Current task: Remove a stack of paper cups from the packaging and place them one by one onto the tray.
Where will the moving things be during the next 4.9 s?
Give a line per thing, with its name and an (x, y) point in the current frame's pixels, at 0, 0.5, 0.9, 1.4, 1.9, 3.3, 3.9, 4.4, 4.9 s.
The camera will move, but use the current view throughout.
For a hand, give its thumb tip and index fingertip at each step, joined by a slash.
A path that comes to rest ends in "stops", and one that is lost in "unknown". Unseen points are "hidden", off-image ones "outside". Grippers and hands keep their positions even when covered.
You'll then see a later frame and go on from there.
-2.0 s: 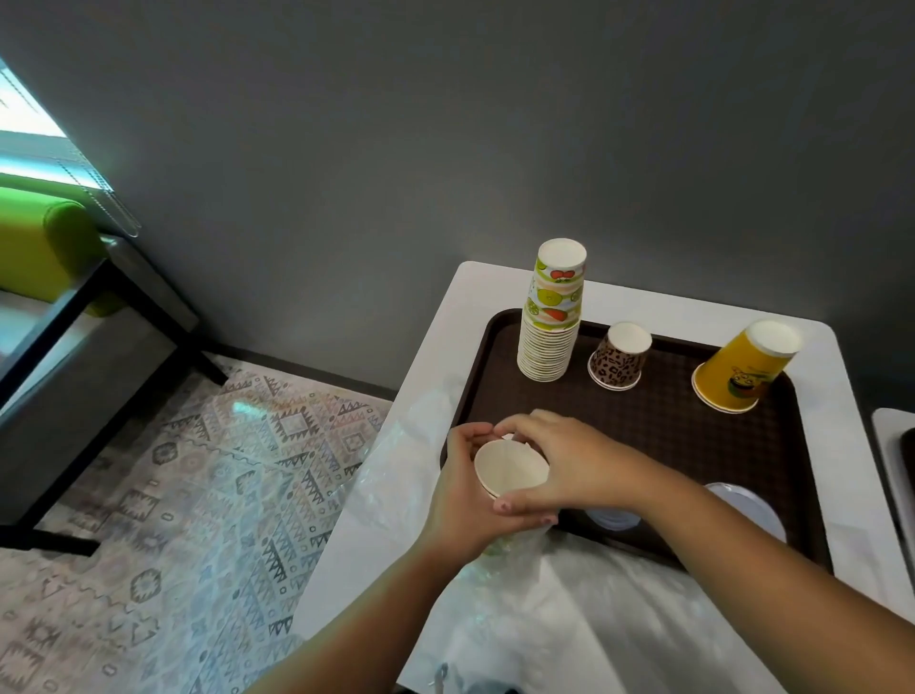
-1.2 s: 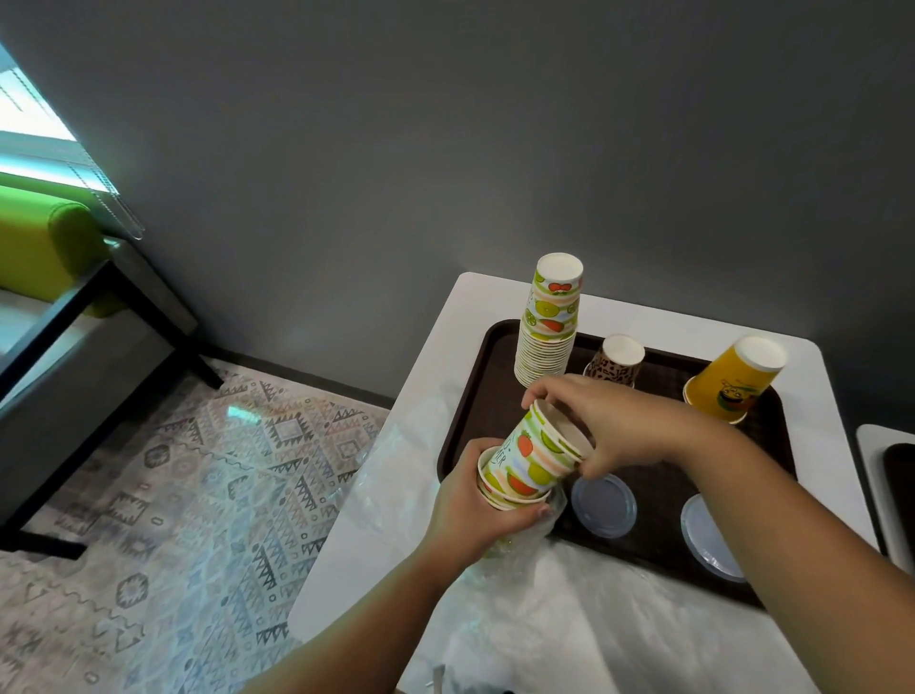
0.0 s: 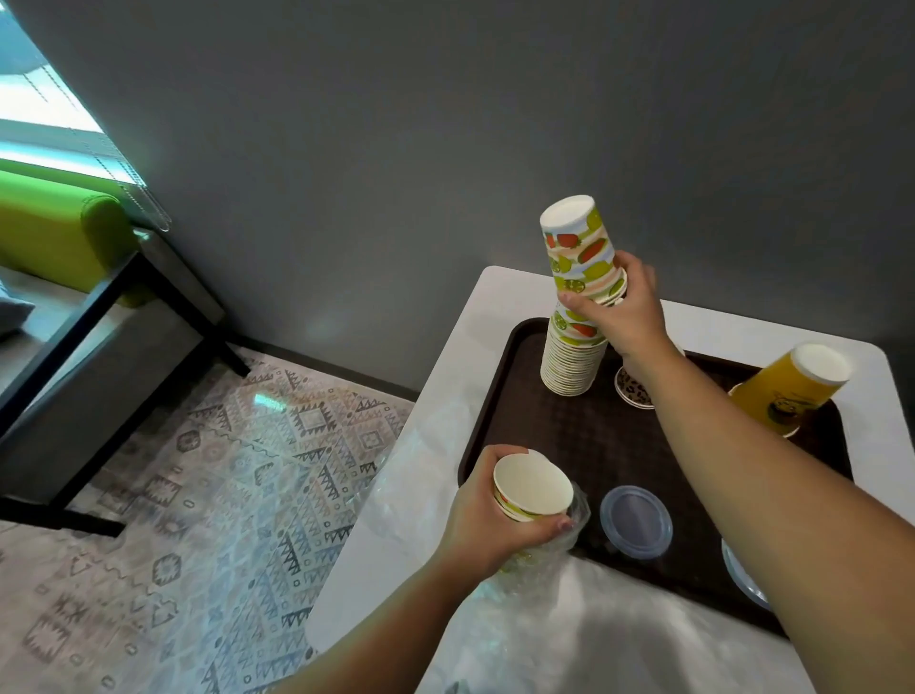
fruit-print paper cups: (582, 253) (589, 291) (589, 291) (589, 291) (589, 291) hidden hidden hidden hidden
fruit-print paper cups: (532, 486) (532, 486) (530, 493) (535, 499) (540, 478) (588, 279) stops
fruit-print paper cups: hidden hidden hidden hidden hidden (527, 487) (530, 492) (536, 480) (543, 471)
clear plastic sleeve: (538, 558) (535, 560) (538, 579) (536, 597) (539, 577) (542, 552) (541, 570) (542, 570) (537, 560)
left hand: (571, 524)/(530, 455) (567, 524)/(527, 457) (579, 548)/(529, 468) (572, 561)/(530, 476) (575, 541)/(531, 469) (565, 523)/(526, 463) (579, 544)/(531, 477) (576, 538)/(530, 478) (567, 529)/(527, 468)
right hand: (560, 291)/(601, 256) (572, 326)/(631, 293) (510, 531)/(492, 448) (522, 541)/(506, 464) (528, 505)/(512, 441) (567, 267)/(597, 199) (524, 532)/(496, 459) (536, 513)/(509, 450) (575, 501)/(534, 433)

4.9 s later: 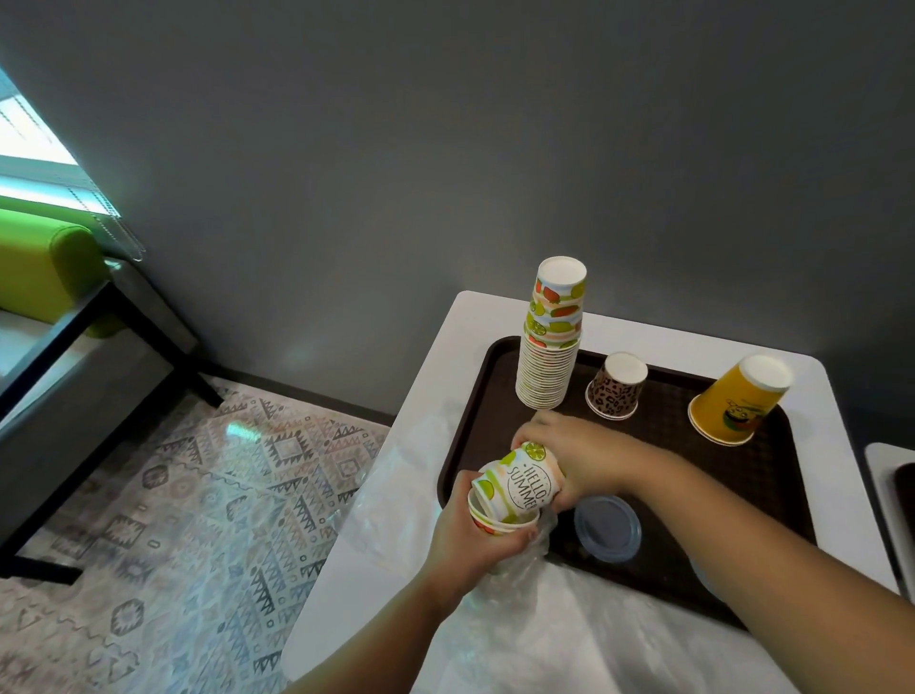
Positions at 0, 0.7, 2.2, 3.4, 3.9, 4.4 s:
fruit-print paper cups: (518, 484) (557, 292) (558, 294) hidden hidden hidden
fruit-print paper cups: (499, 525) (502, 507) (517, 503) (558, 285) stops
clear plastic sleeve: (513, 569) (516, 557) (514, 581) (508, 535) (495, 451) (480, 419)
left hand: (540, 538)/(502, 481) (539, 537)/(500, 482) (532, 536)/(502, 495) (467, 485)/(490, 477) (440, 369)/(442, 357) (409, 334)/(417, 332)
right hand: (547, 511)/(508, 446) (528, 272)/(570, 223) (563, 496)/(507, 453) (538, 333)/(590, 291) (514, 523)/(513, 441) (561, 537)/(568, 527)

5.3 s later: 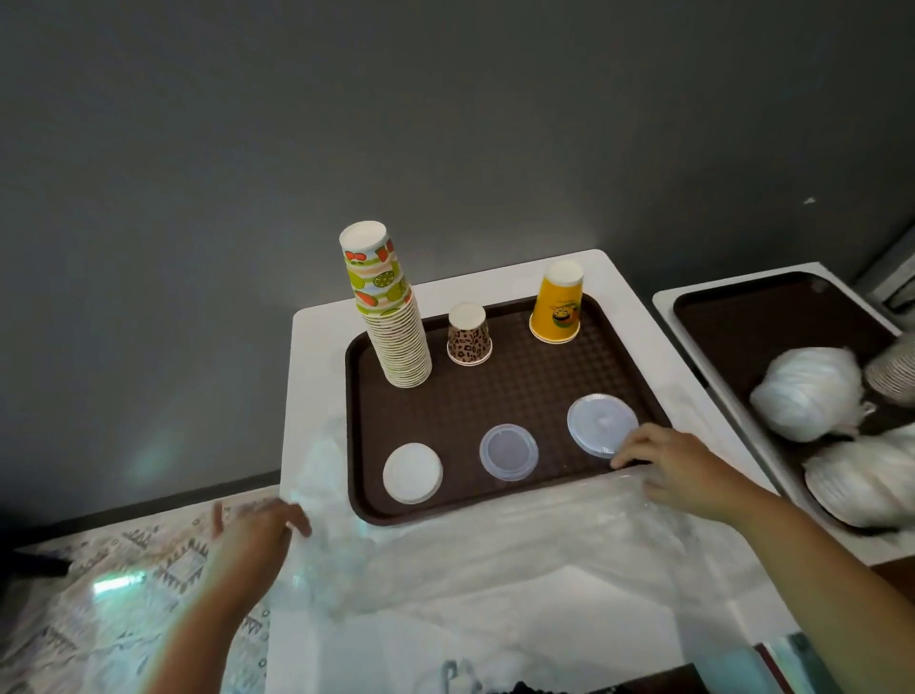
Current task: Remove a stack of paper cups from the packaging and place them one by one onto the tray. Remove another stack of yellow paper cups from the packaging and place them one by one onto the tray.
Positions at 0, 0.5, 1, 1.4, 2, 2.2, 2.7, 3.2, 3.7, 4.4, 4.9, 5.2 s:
clear plastic sleeve: (479, 547) (491, 558) (501, 557) (510, 559) (521, 566) stops
sleeved stack of yellow cups: hidden hidden hidden hidden outside outside outside outside outside outside (805, 389) (661, 420)
left hand: (275, 528)/(313, 531) (490, 600)/(497, 529) (438, 595)/(450, 543) (399, 598)/(412, 552) (373, 507)/(367, 498) (498, 422)/(490, 400) outside outside outside outside (756, 483)/(735, 337) (631, 554)/(602, 424)
right hand: (643, 489)/(608, 470) (516, 567)/(493, 511) (603, 528)/(595, 495) (659, 521)/(662, 466) (674, 500)/(681, 474) (747, 448)/(756, 427) outside outside outside outside outside (747, 385)/(791, 284)

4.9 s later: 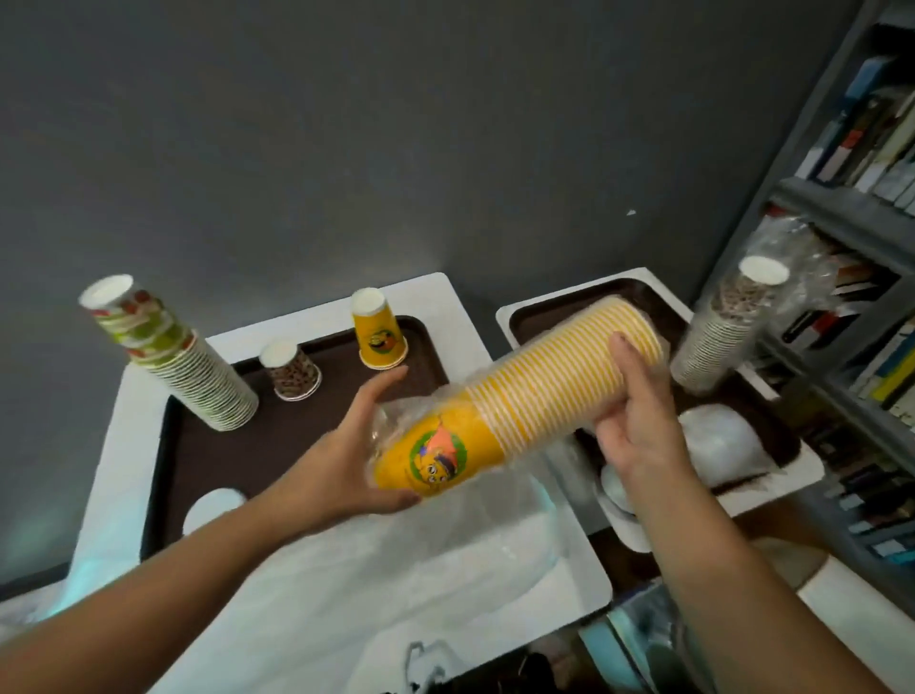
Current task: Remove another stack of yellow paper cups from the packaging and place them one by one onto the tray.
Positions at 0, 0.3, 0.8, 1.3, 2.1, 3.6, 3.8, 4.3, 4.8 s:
sleeved stack of yellow cups: (518, 401) (379, 448) (277, 496) (337, 501) (336, 509) (250, 489) (253, 483) (259, 480) (260, 475)
yellow paper cups: hidden hidden hidden hidden hidden (113, 417) (119, 405) (190, 340) (322, 250)
left hand: (423, 503)/(410, 366) (345, 586)/(321, 460) (291, 549)/(253, 452) (319, 565)/(306, 498) (285, 607)/(221, 446) (228, 452)/(207, 364) (232, 432)/(224, 374) (241, 410)/(217, 372) (244, 402)/(217, 366)
right hand: (613, 341)/(630, 320) (350, 422)/(408, 319) (169, 572)/(217, 417) (267, 604)/(313, 490) (320, 594)/(339, 560) (155, 449)/(161, 373) (168, 438)/(167, 366) (297, 342)/(250, 310) (324, 296)/(350, 257)

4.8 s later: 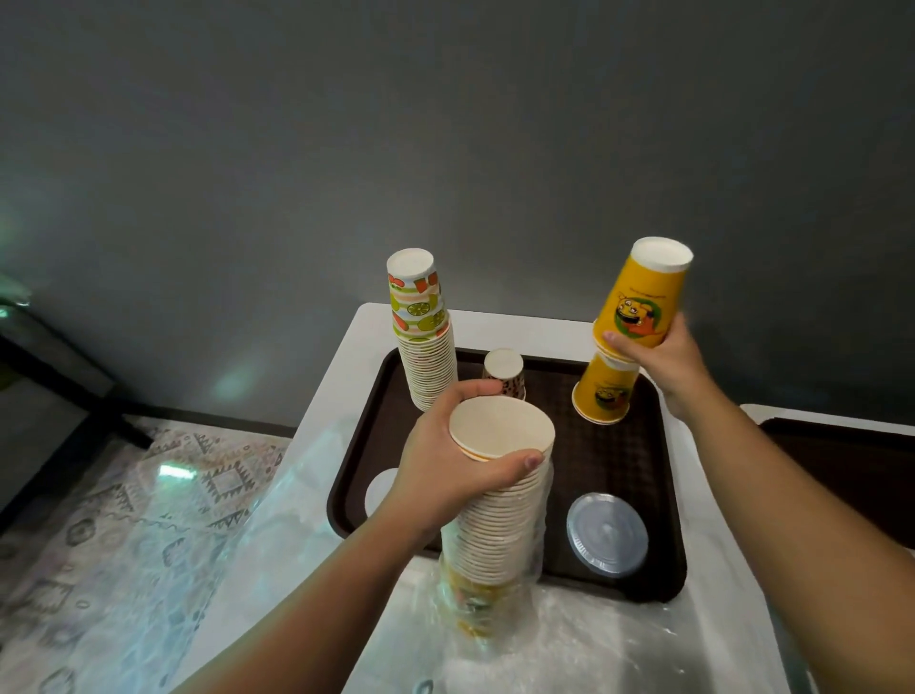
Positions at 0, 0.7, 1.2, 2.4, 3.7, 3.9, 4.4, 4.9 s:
sleeved stack of yellow cups: (493, 518) (491, 526) (488, 540) (489, 517) (479, 558) (473, 549) (485, 537) (496, 525)
yellow paper cups: (643, 299) (599, 377) (599, 377) (599, 377) hidden hidden hidden hidden
yellow paper cups: hidden hidden (490, 449) (644, 298) (602, 384) (602, 384) (602, 384) hidden
yellow paper cups: hidden hidden hidden hidden (509, 428) (527, 412) (628, 308) (615, 362)
left hand: (540, 461)/(502, 389) (542, 481)/(498, 382) (547, 502)/(507, 414) (534, 470)/(497, 405) (535, 509)/(483, 428) (524, 499)/(475, 420) (527, 488)/(481, 420) (538, 485)/(489, 421)
right hand: (600, 337)/(638, 301) (553, 340)/(558, 311) (462, 478)/(459, 387) (608, 330)/(655, 288) (513, 421)/(482, 319) (578, 443)/(539, 353) (581, 346)/(642, 286) (606, 329)/(659, 289)

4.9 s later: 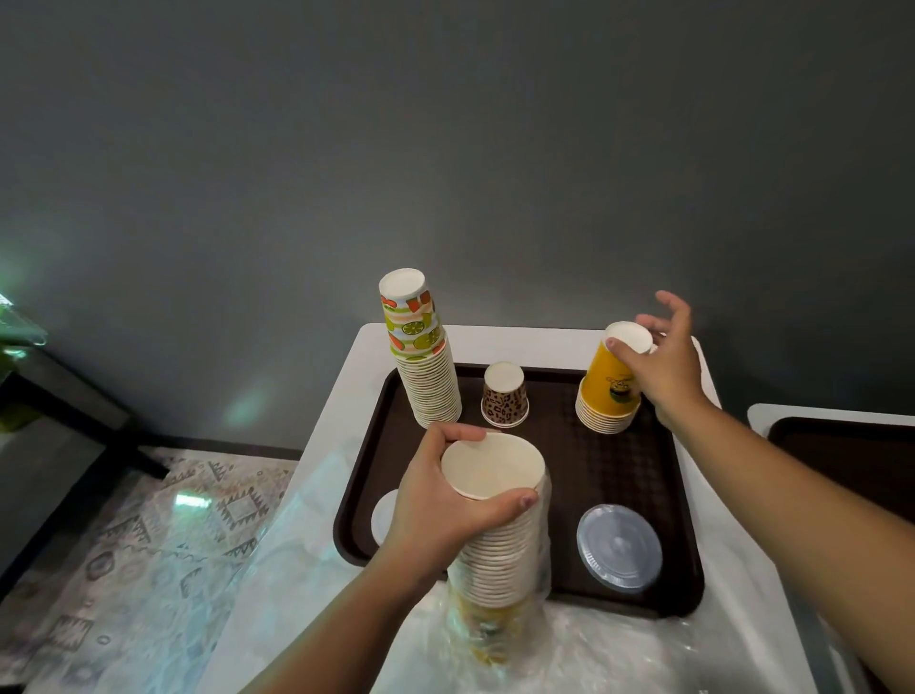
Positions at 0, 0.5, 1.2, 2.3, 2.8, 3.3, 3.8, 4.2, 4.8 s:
sleeved stack of yellow cups: (496, 548) (506, 576) (502, 609) (504, 561) (508, 545) (514, 551) (514, 582) (498, 601) (501, 572)
yellow paper cups: hidden (502, 512) (497, 545) (570, 424) (642, 314) (614, 370) (604, 395) stops
yellow paper cups: hidden hidden hidden hidden hidden hidden (520, 497) (530, 467) (598, 341)
left hand: (537, 504)/(486, 439) (565, 547)/(504, 451) (563, 570)/(509, 451) (549, 513)/(500, 436) (548, 501)/(504, 433) (557, 510)/(511, 437) (568, 566)/(510, 446) (553, 555)/(503, 465) (546, 528)/(498, 448)
right hand: (605, 338)/(657, 295) (501, 485)/(503, 411) (490, 530)/(485, 410) (571, 476)/(561, 393) (606, 341)/(662, 288) (594, 344)/(618, 299) (496, 543)/(479, 436) (531, 462)/(512, 375) (573, 400)/(597, 319)

